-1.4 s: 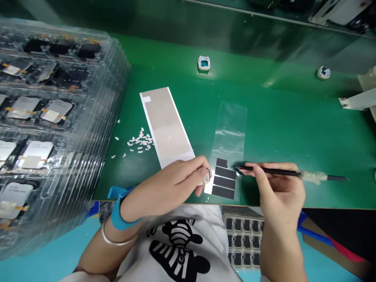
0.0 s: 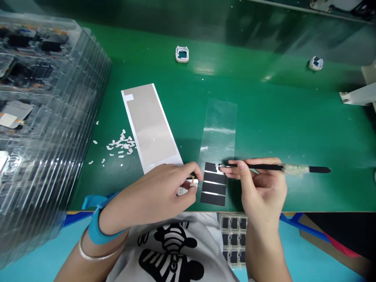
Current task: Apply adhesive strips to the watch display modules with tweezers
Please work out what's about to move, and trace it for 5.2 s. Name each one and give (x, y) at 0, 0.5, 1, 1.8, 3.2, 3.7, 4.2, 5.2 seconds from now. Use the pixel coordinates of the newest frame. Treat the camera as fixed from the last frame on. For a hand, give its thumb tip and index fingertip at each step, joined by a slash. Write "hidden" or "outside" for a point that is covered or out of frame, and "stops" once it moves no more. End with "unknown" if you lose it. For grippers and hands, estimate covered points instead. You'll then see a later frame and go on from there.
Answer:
black tweezers with taped handle: (275, 167) (304, 213) (269, 239) (257, 226) hidden hidden (232, 167) (138, 178)
watch display module: (190, 184) (195, 179) (184, 170) (183, 166) outside (30, 66) stops
watch display module: (19, 40) (19, 40) (19, 40) (19, 40) hidden (17, 49) outside (111, 181)
small black adhesive strip: (222, 168) (217, 184) hidden hidden hidden hidden hidden hidden
left hand: (194, 187)/(200, 184) (207, 185)/(213, 184) (188, 171)/(198, 135) (183, 169)/(194, 133) outside (7, 29)/outside unknown
right hand: (237, 161)/(246, 163) (262, 191)/(282, 199) (209, 187)/(234, 202) (205, 181)/(225, 193) unknown

